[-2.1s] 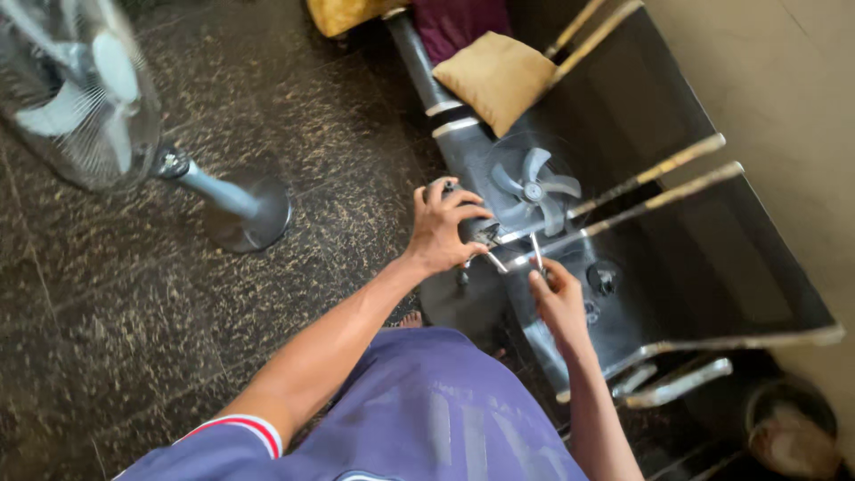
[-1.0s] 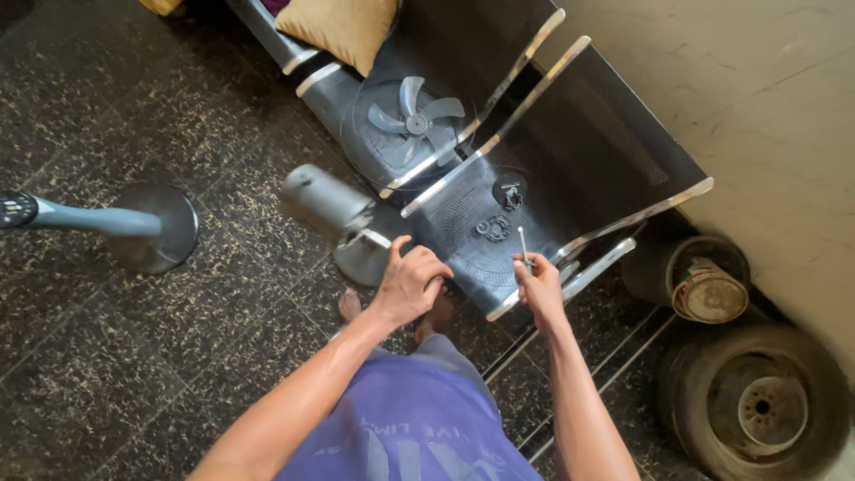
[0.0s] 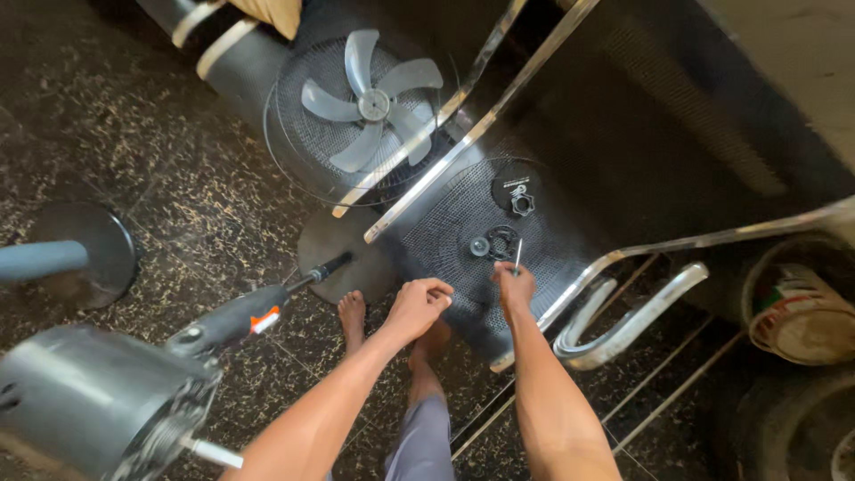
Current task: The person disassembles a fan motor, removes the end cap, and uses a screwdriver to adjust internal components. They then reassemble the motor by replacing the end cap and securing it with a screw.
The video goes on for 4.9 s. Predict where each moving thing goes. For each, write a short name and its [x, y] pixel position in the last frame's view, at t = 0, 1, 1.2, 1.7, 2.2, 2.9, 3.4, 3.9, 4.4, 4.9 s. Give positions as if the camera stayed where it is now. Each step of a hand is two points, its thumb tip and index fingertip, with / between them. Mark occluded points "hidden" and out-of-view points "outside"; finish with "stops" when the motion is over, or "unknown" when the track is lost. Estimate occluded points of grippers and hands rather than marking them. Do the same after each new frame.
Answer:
screwdriver with dark handle: [517, 262] [497, 241] [511, 248] [569, 370] outside [623, 467] outside outside outside outside
small round grey cap: [478, 246] [465, 244] [469, 257] [522, 431] outside outside outside outside outside outside
left hand: [448, 301]/[450, 292] [428, 296]/[431, 287] [442, 283]/[443, 270] [453, 295]/[486, 286] [458, 357]/[500, 337] [482, 382]/[501, 350] [477, 422]/[492, 391] [462, 462]/[471, 440] [456, 475]/[450, 448] outside/[437, 454]
right hand: [497, 263]/[499, 267] [471, 243]/[480, 247] [476, 250]/[489, 260] [510, 358]/[528, 373] [511, 473]/outside [514, 449]/[541, 461] outside/[528, 461] outside outside outside/[473, 472]

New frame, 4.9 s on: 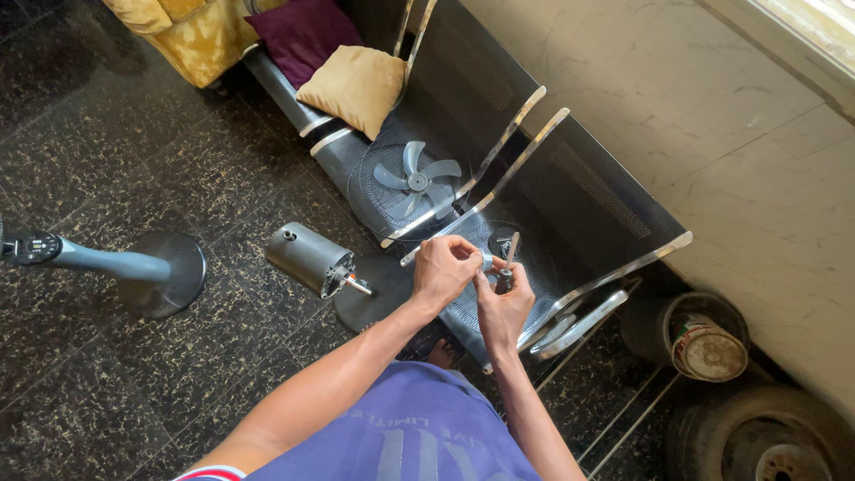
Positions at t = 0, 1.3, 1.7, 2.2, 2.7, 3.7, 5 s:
grey fan motor on pedestal stand: [310, 259] [310, 259] [310, 259] [310, 259] [310, 259] [310, 259] [179, 241]
screwdriver with dark handle: [509, 265] [549, 257] [512, 284] [487, 308] [496, 302] [463, 277] [220, 218]
small round grey cap: [485, 262] [528, 261] [496, 287] [476, 312] [486, 297] stops
left hand: [480, 253]/[473, 256] [490, 261]/[491, 258] [467, 278]/[468, 276] [443, 314]/[444, 312] [445, 310]/[445, 309] [443, 291]/[450, 296] [187, 251]/[166, 219]
right hand: [478, 268]/[488, 263] [532, 263]/[527, 261] [500, 288]/[499, 289] [478, 314]/[479, 313] [482, 304]/[485, 302] [447, 291]/[447, 291] [209, 233]/[210, 234]

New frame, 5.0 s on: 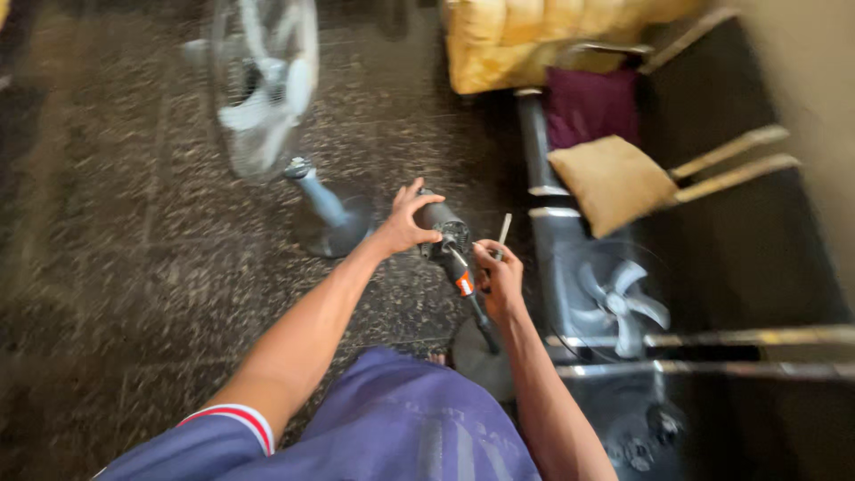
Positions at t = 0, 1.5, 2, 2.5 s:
grey fan motor on pedestal stand: [438, 224] [335, 251] [332, 277] [347, 296]
screwdriver with dark handle: [501, 242] [431, 273] [370, 271] [383, 263]
left hand: [440, 239]/[445, 200] [326, 246]/[315, 229] [321, 274]/[311, 260] [341, 294]/[327, 283]
right hand: [482, 248]/[480, 248] [414, 287]/[414, 291] [353, 283]/[355, 289] [370, 273]/[369, 273]

